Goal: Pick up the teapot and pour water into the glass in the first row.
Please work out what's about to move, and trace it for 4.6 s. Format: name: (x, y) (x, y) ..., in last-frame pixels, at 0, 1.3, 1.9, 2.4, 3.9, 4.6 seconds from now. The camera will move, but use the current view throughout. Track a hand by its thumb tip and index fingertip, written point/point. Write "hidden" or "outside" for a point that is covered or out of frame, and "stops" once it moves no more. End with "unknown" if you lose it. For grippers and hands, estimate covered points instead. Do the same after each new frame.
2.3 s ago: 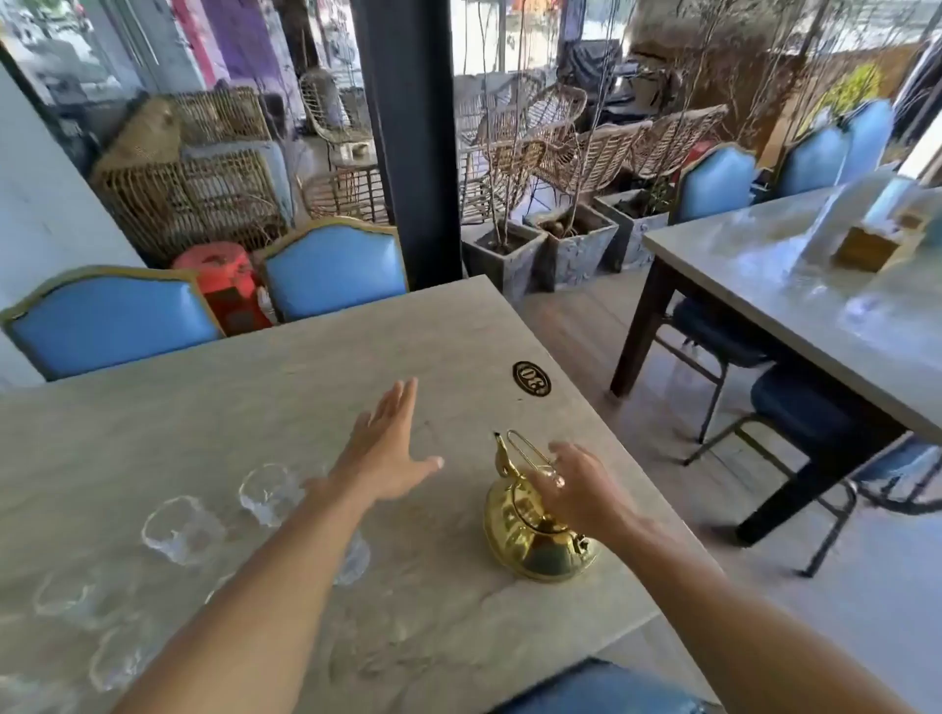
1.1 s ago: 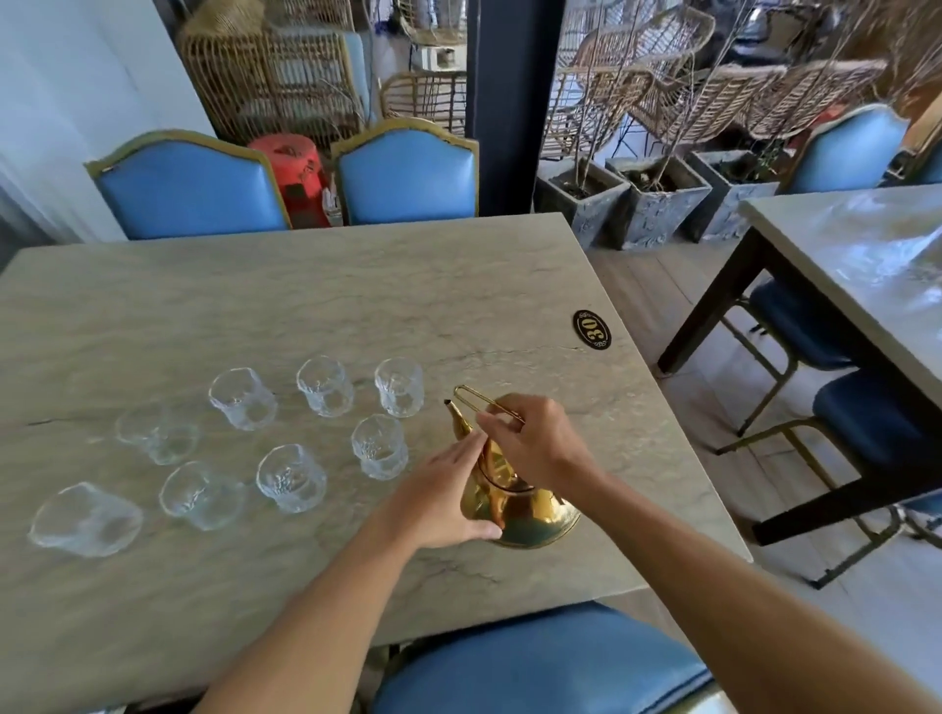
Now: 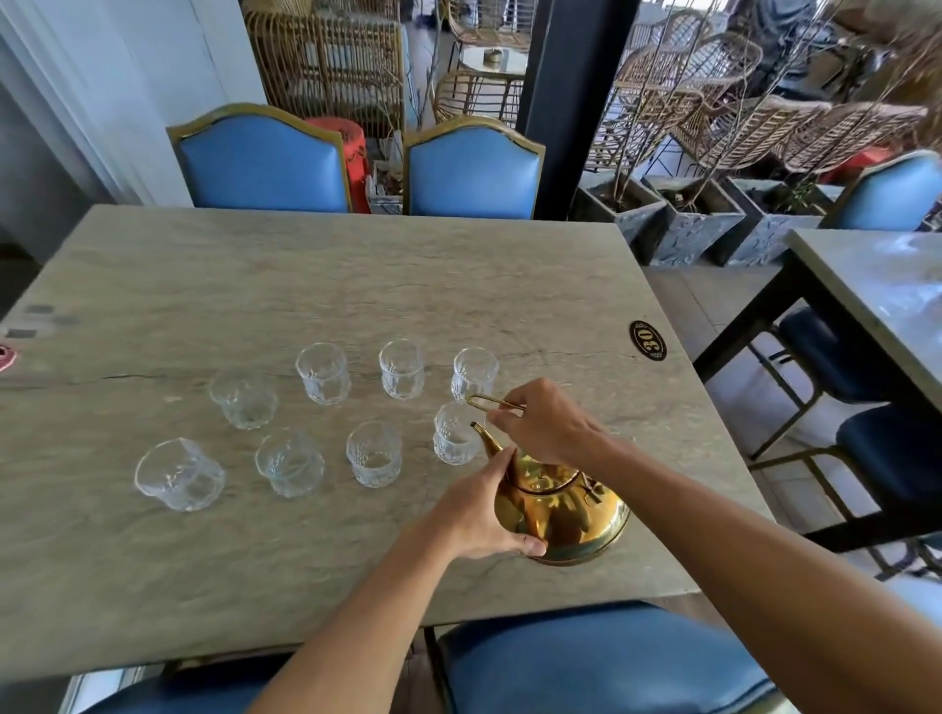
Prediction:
gold metal teapot: (558, 506) (556, 499) (558, 502) (561, 502) (580, 477) (585, 421)
left hand: (546, 553)/(519, 450) (539, 548)/(520, 447) (538, 549)/(520, 448) (538, 548)/(522, 450) (571, 527)/(528, 425) (568, 467)/(529, 379)
right hand: (490, 406)/(503, 425) (481, 399)/(500, 420) (479, 399)/(501, 418) (486, 398)/(503, 420) (507, 383)/(521, 402) (511, 339)/(526, 360)

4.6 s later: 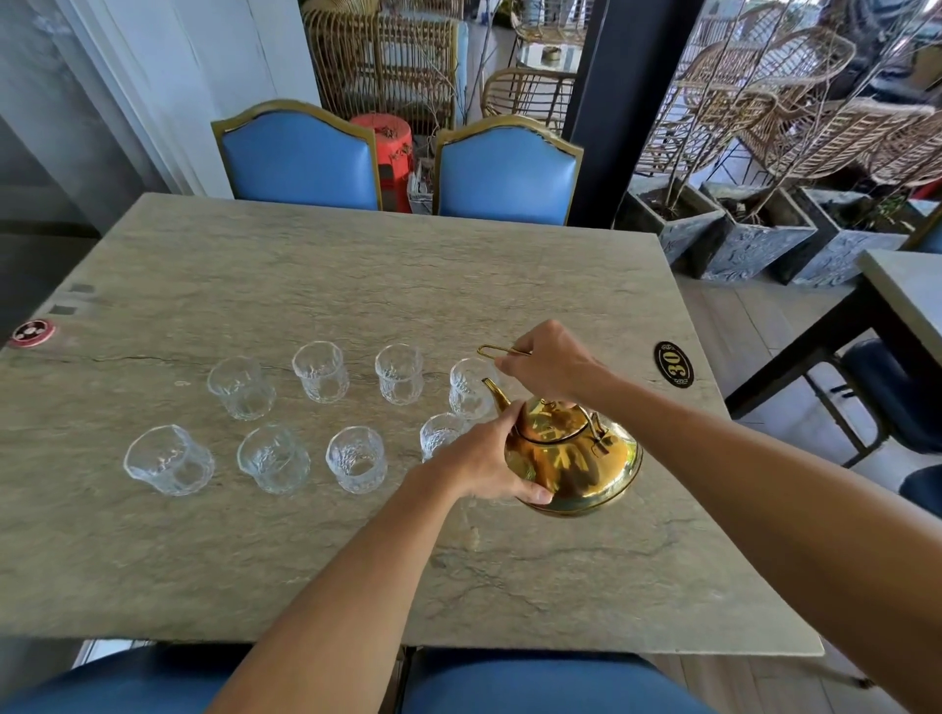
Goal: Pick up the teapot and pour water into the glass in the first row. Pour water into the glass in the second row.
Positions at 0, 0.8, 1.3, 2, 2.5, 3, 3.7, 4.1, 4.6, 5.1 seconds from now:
gold metal teapot: (571, 453) (572, 441) (576, 440) (578, 438) (576, 437) (572, 433) (576, 435) (572, 440) (566, 490) (460, 573)
left hand: (549, 501)/(523, 399) (550, 487)/(537, 407) (553, 483)/(540, 408) (556, 482)/(542, 412) (557, 480)/(544, 411) (552, 476)/(539, 407) (553, 480)/(537, 408) (550, 485)/(536, 391) (529, 572)/(530, 396) (406, 644)/(448, 452)
right hand: (499, 357)/(513, 380) (506, 353)/(516, 364) (502, 348)/(516, 366) (504, 348)/(515, 366) (495, 343)/(517, 362) (503, 340)/(518, 345) (506, 339)/(518, 349) (517, 333)/(527, 358) (526, 357)/(532, 382) (415, 428)/(417, 464)

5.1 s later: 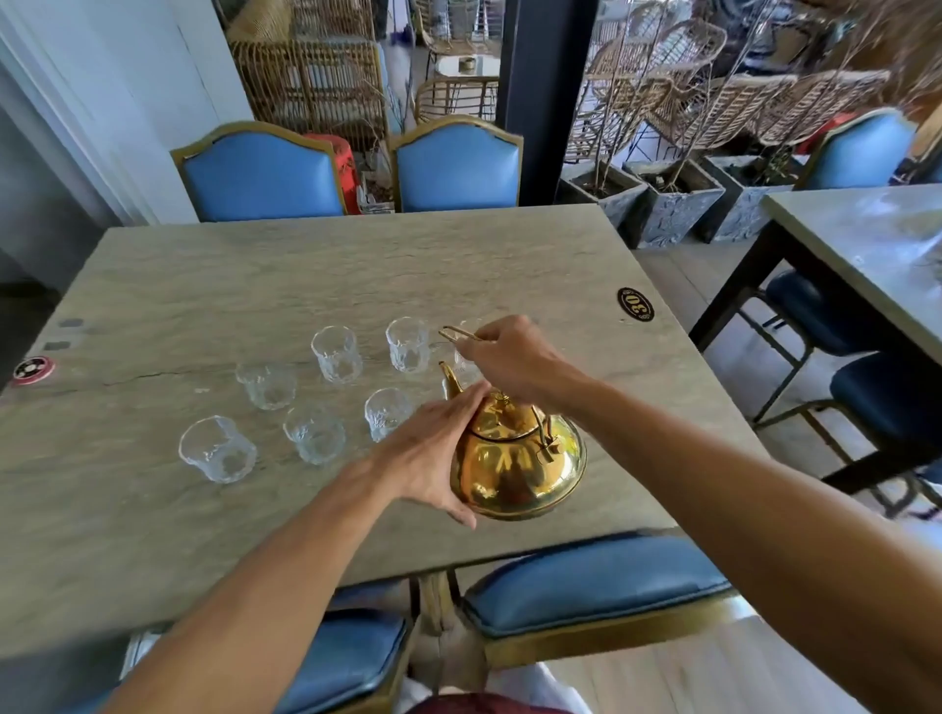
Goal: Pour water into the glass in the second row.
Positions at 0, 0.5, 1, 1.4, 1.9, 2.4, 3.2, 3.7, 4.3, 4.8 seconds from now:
gold metal teapot: (517, 456) (452, 491) (442, 488) (438, 487) (445, 485) (453, 483) stops
left hand: (480, 530)/(480, 377) (439, 538)/(444, 421) (442, 533)/(445, 425) (436, 527)/(438, 424) (441, 505)/(442, 415) (442, 504)/(441, 421) (450, 499)/(440, 415) stops
right hand: (462, 342)/(469, 372) (399, 374)/(392, 352) (385, 377)/(376, 364) (383, 376)/(373, 376) (394, 376)/(382, 373) (393, 375)/(390, 378) (400, 376)/(403, 382) stops

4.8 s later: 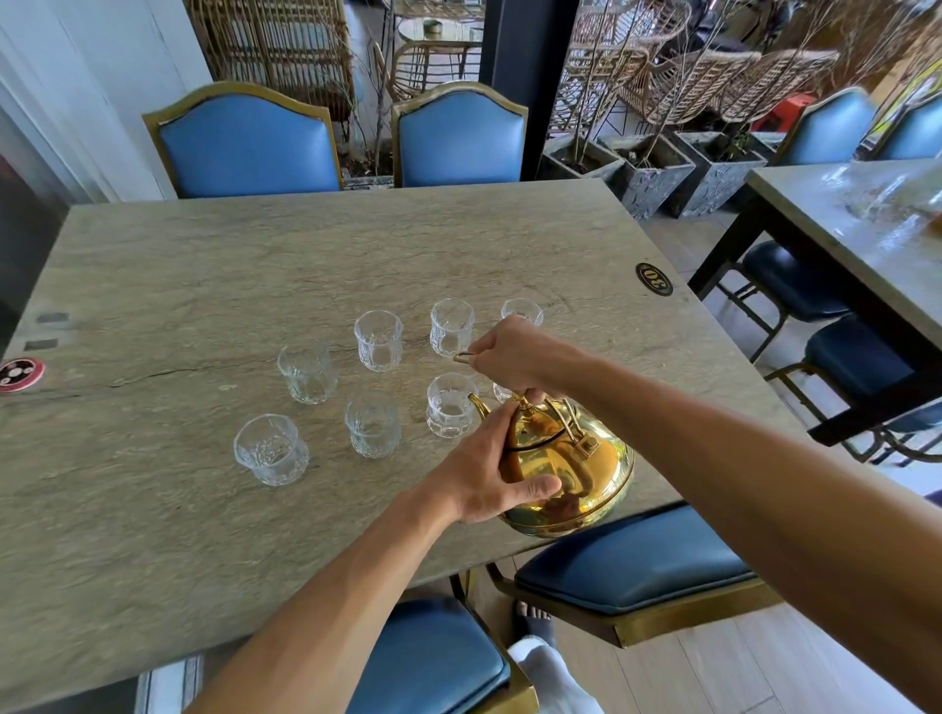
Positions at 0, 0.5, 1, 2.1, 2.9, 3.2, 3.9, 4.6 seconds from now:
gold metal teapot: (564, 467) (563, 457) (592, 415) (560, 319) (565, 323) stops
left hand: (562, 486)/(529, 398) (579, 479)/(539, 394) (609, 433)/(562, 349) (570, 315)/(537, 274) (574, 316)/(546, 285) stops
right hand: (494, 361)/(483, 366) (495, 339)/(481, 326) (526, 295)/(509, 285) (489, 222)/(487, 233) (489, 229)/(488, 242) stops

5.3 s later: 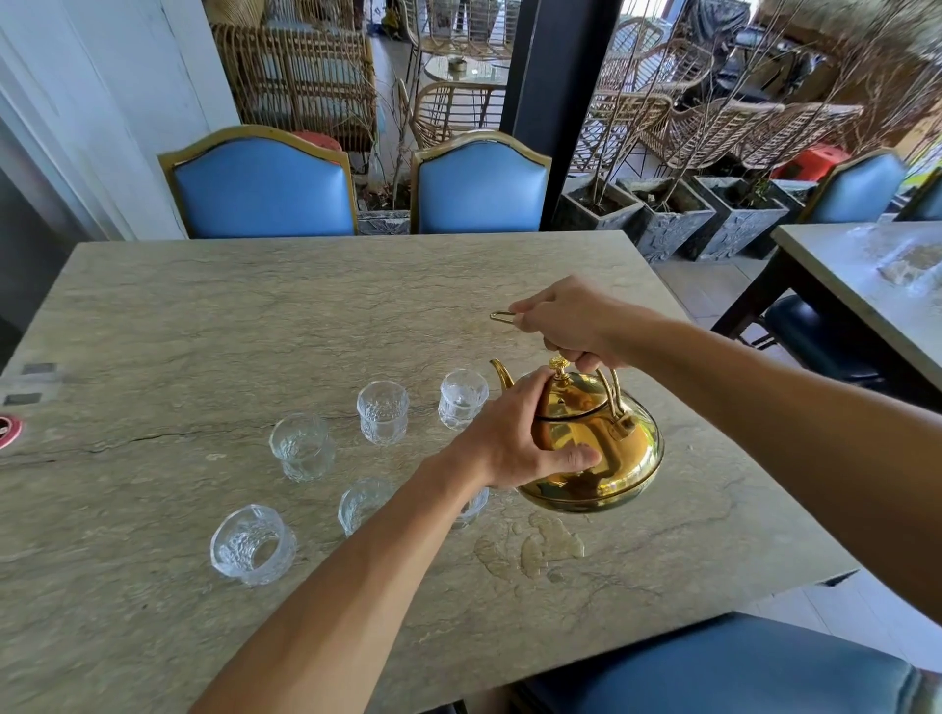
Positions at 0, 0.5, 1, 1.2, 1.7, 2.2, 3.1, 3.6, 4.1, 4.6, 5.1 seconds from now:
gold metal teapot: (587, 440) (578, 436) (521, 434) (511, 431) (510, 428) (512, 430) (510, 434) stops
left hand: (603, 456)/(572, 386) (593, 457)/(556, 372) (539, 445)/(499, 370) (524, 440)/(487, 364) (517, 438)/(485, 380) (514, 438)/(485, 386) (513, 442)/(486, 393) (514, 445)/(486, 398) (512, 444)/(486, 396) (521, 451)/(490, 395) (524, 445)/(492, 392)
right hand: (523, 318)/(514, 317) (505, 312)/(487, 305) (429, 321)/(430, 326) (417, 325)/(420, 326) (408, 329)/(413, 332) (407, 331)/(413, 342) (402, 338)/(411, 345) (404, 340)/(415, 348) stops

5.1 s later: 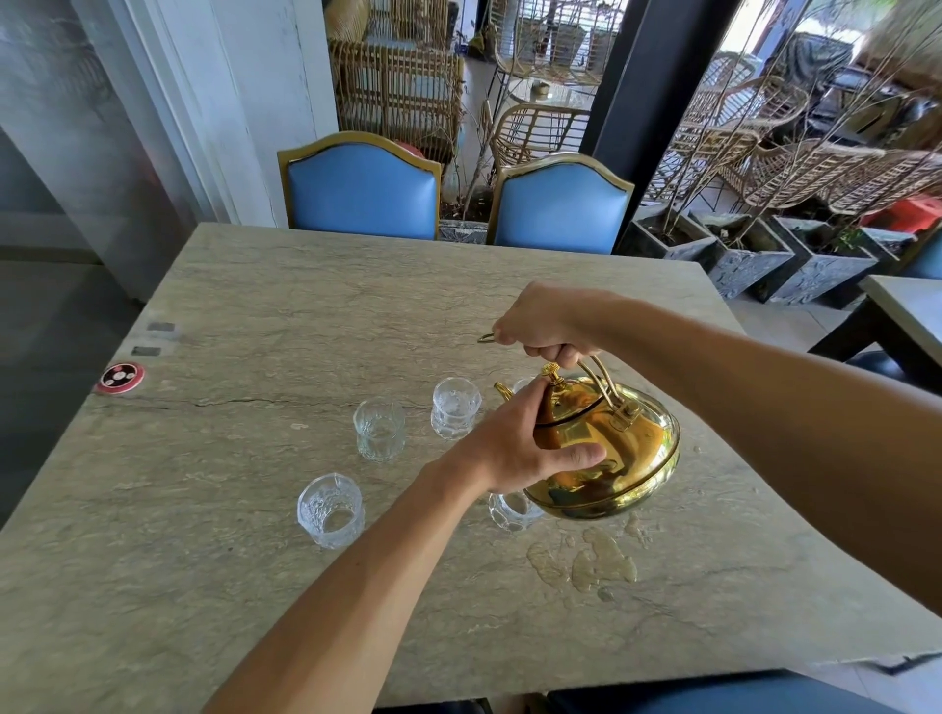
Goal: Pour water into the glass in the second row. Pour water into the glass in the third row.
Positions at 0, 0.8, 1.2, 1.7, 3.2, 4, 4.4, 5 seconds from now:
gold metal teapot: (599, 446) (574, 445) (595, 476) (606, 564) (608, 589) (605, 586) (603, 584) (596, 586)
left hand: (614, 453)/(576, 400) (598, 466)/(560, 389) (621, 504)/(567, 400) (631, 606)/(574, 462) (617, 613)/(567, 512) (606, 600)/(570, 515) (607, 598)/(564, 513) (594, 598)/(555, 519)
right hand: (508, 337)/(517, 346) (524, 319)/(509, 307) (533, 343)/(515, 327) (505, 421)/(492, 422) (474, 455)/(496, 470) (476, 454)/(493, 469) (472, 455)/(487, 469) (466, 457)/(481, 478)

